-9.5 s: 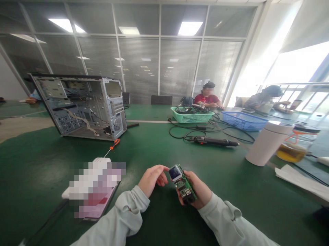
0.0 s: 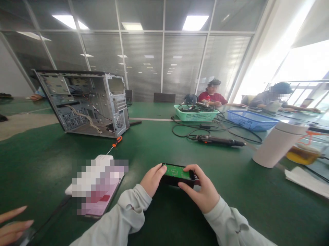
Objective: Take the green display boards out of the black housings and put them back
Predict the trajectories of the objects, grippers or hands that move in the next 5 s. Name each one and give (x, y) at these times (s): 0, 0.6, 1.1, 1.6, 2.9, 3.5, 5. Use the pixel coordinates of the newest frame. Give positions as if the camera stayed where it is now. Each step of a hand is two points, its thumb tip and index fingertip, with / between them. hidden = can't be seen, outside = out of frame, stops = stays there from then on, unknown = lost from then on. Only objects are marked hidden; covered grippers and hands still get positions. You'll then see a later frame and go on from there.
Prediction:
green circuit board with display: (178, 172) (177, 184) (180, 177) (182, 171) (181, 175) (182, 175) (179, 174)
black plastic housing: (178, 177) (178, 184) (182, 178) (183, 177) (180, 183) (181, 184) (181, 187)
left hand: (165, 165)/(171, 169) (163, 162)/(168, 181) (169, 165)/(172, 168) (175, 179)/(174, 169) (173, 174)/(173, 172) (173, 172)/(172, 174) (170, 167)/(169, 171)
right hand: (181, 181)/(185, 173) (185, 176)/(184, 193) (187, 171)/(189, 172) (187, 175)/(189, 164) (184, 176)/(185, 168) (185, 176)/(185, 169) (182, 177)/(183, 173)

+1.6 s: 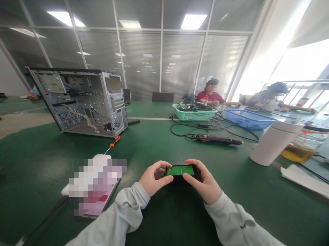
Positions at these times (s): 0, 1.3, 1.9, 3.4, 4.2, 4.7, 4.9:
green circuit board with display: (180, 170) (179, 173) (180, 174) (177, 173) (175, 181) (173, 178) (171, 176)
black plastic housing: (181, 176) (178, 182) (179, 183) (178, 186) (179, 197) stops
left hand: (173, 178)/(172, 168) (171, 173)/(171, 171) (171, 171)/(170, 173) (168, 166)/(167, 170) (174, 177)/(175, 184) (168, 169)/(170, 183) (164, 167)/(167, 178)
right hand: (184, 174)/(186, 163) (182, 175)/(183, 167) (183, 175)/(182, 168) (180, 175)/(181, 172) (179, 177)/(178, 178) (180, 176)/(176, 175) (180, 176)/(178, 173)

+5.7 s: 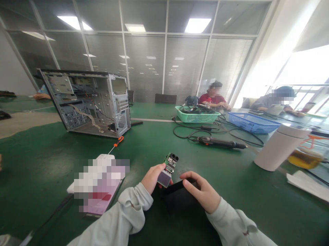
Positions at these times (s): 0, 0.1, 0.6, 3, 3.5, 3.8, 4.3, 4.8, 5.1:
green circuit board with display: (168, 170) (167, 170) (167, 169) (163, 164) (162, 164) (163, 166) (170, 177) (177, 184) (183, 175)
black plastic housing: (180, 197) (180, 196) (183, 200) (319, 218) stops
left hand: (167, 163)/(172, 172) (166, 162)/(171, 172) (166, 162)/(172, 171) (160, 157)/(169, 165) (159, 158)/(169, 165) (161, 159)/(169, 169) (168, 164)/(173, 180) (166, 162)/(171, 182) (172, 166)/(175, 176)
right hand: (182, 180)/(181, 180) (180, 191)/(179, 177) (184, 211)/(185, 193) unknown

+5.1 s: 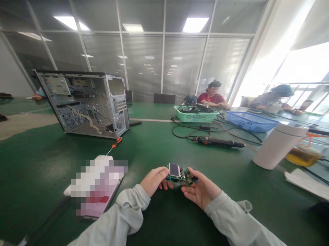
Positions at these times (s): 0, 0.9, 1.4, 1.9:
left hand: (170, 167)/(173, 176) (173, 171)/(173, 168) (172, 177)/(173, 168) (173, 179)/(174, 168)
right hand: (186, 168)/(181, 175) (187, 172)/(188, 168) (186, 172)/(187, 164) (183, 173)/(181, 171)

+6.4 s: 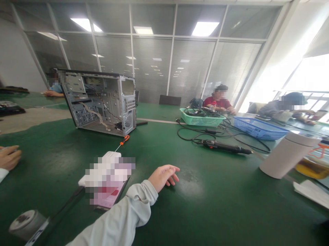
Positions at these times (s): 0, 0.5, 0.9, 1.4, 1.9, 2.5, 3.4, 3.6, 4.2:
green circuit board with display: hidden hidden hidden (186, 174) (187, 176) (193, 188) (190, 176) (192, 181) (194, 181)
black plastic housing: hidden hidden hidden (187, 176) (188, 174) (193, 186) (190, 181) (194, 183) (196, 185)
left hand: (177, 167)/(180, 172) (177, 167)/(180, 171) (178, 168)/(180, 172) (174, 163)/(177, 167) (182, 176)/(178, 162) (182, 175)/(179, 186) (183, 180)/(180, 174) (185, 189)/(182, 177) (186, 181)/(184, 178)

